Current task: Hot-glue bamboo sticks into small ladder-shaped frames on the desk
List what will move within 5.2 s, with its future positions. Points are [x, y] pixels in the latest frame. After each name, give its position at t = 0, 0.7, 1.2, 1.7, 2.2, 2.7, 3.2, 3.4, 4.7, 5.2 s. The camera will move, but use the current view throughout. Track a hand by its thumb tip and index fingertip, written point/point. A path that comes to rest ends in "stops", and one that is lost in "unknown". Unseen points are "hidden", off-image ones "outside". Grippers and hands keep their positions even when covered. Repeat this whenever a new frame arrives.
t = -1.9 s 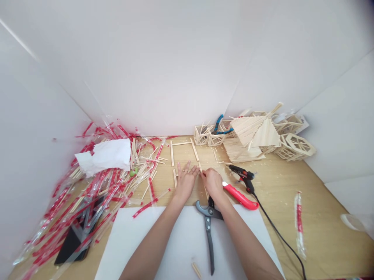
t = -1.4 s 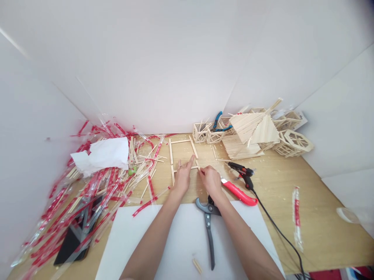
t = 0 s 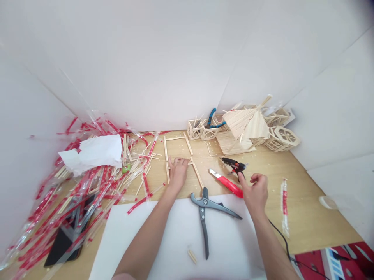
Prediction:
H-shaped bamboo stick frame: [180, 167] [181, 167] [181, 167] [180, 167] [180, 167] [180, 166] [180, 166] [180, 166] [168, 165] [170, 165]
black hot glue gun: [236, 167] [215, 160] [211, 159] [211, 160] [210, 159] [210, 158] [209, 158] [209, 158] [197, 157] [197, 161]
left hand: [187, 166]/[192, 162] [187, 165]/[190, 164] [186, 165]/[190, 164] [185, 165]/[190, 165] [186, 165]/[190, 164] [186, 165]/[190, 164] [186, 165]/[190, 164] [186, 165]/[189, 164] [162, 152]/[161, 145] [157, 170]/[152, 166]
right hand: [239, 175]/[248, 175] [213, 165]/[213, 168] [207, 163]/[210, 167] [207, 162]/[212, 167] [207, 163]/[213, 168] [206, 162]/[213, 169] [206, 163]/[213, 169] [206, 163]/[213, 169] [190, 166]/[195, 167] [190, 169]/[193, 166]

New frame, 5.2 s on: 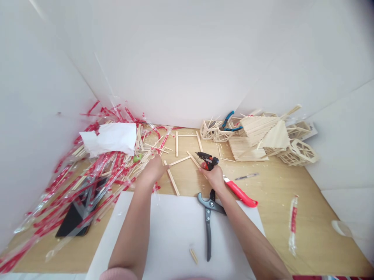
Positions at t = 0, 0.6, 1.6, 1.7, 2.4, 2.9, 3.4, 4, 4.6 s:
H-shaped bamboo stick frame: [181, 161] [186, 161] stops
black hot glue gun: [209, 161] [210, 164] [196, 164] [194, 162] [190, 162] [190, 161] [190, 161] [189, 159] [187, 156]
left hand: [169, 164]/[163, 159] [176, 171]/[171, 158] [181, 171]/[173, 172] stops
right hand: [200, 168]/[203, 166] [207, 172]/[207, 170] [192, 168]/[194, 172] [189, 166]/[191, 172] [185, 165]/[191, 176] [185, 164]/[190, 172] [185, 164]/[191, 173] [185, 163]/[190, 171] [182, 161]/[189, 169]

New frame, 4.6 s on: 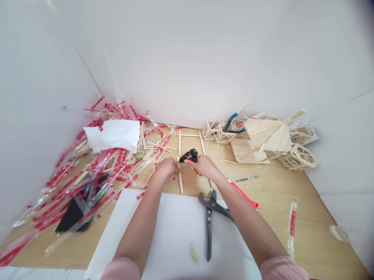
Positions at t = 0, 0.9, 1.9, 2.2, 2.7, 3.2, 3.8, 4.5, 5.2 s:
black hot glue gun: [191, 156] [189, 155] [189, 155] [188, 154] [190, 154] [191, 153] [221, 159] [221, 158] [249, 189]
right hand: [185, 160]/[191, 168] [183, 160]/[191, 165] [184, 159]/[191, 164] [183, 160]/[191, 165] [184, 159]/[191, 166] [186, 158]/[193, 165] [215, 160]/[218, 170] [216, 160]/[218, 168] [252, 197]/[249, 187]

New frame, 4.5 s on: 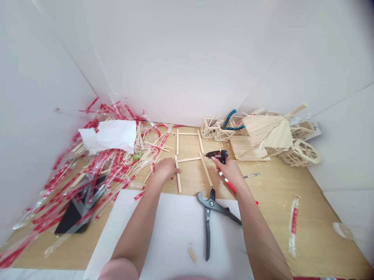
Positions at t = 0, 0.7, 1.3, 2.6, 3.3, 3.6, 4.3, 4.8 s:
black hot glue gun: [219, 156] [249, 187] [254, 194] stops
left hand: [180, 171]/[173, 171] [181, 170]/[174, 171] [182, 175]/[174, 174] [177, 175]/[173, 175] [172, 172]/[168, 172] [172, 171]/[168, 172] [174, 171]/[169, 172] [167, 169]/[167, 170]
right hand: [214, 158]/[216, 167] [251, 195]/[249, 185] [209, 174]/[211, 175] [204, 174]/[206, 175] [201, 172]/[203, 174] [202, 171]/[203, 173] [203, 170]/[205, 171] [198, 157]/[196, 159]

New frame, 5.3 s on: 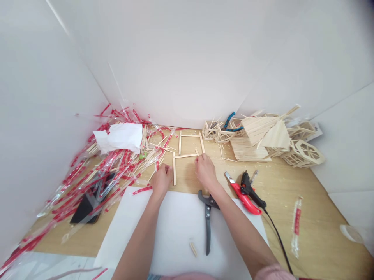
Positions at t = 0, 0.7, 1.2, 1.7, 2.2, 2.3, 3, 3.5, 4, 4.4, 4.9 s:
left hand: [170, 167]/[169, 170] [170, 163]/[168, 173] [180, 166]/[182, 164] [191, 174]/[201, 171] [190, 174]/[206, 170] [189, 173]/[205, 170] [183, 171]/[198, 165] [180, 170]/[192, 162] [182, 171]/[194, 163] [180, 170]/[191, 161] [185, 174]/[197, 164]
right hand: [200, 162]/[197, 162] [237, 168]/[234, 171] [212, 168]/[207, 166] [205, 172]/[201, 171] [223, 166]/[218, 171] [228, 164]/[222, 170] [206, 170]/[202, 166] [199, 177]/[196, 177] [207, 173]/[208, 177] [208, 173]/[210, 181] [200, 178]/[200, 184]

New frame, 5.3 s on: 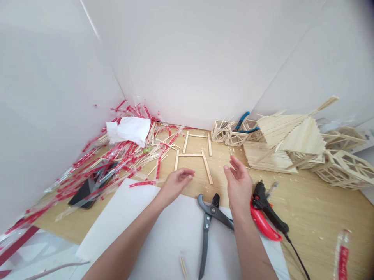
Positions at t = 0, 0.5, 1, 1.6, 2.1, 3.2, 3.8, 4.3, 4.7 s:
crumpled white tissue paper: [130, 130] [130, 130] [130, 130] [130, 130] [130, 130] [130, 130] [130, 130] [117, 124] [103, 122]
left hand: [191, 176]/[195, 172] [160, 161]/[161, 154] [153, 158]/[153, 159] [148, 157]/[148, 156] [159, 160]/[157, 160] [159, 157]/[161, 154] [91, 99]/[83, 79] [142, 137]/[145, 134] [132, 129]/[138, 125]
right hand: [228, 167]/[230, 158] [222, 170]/[219, 165] [222, 171]/[218, 167] [221, 171]/[217, 167] [221, 171]/[217, 167] [222, 171]/[218, 167] [227, 170]/[223, 166] stops

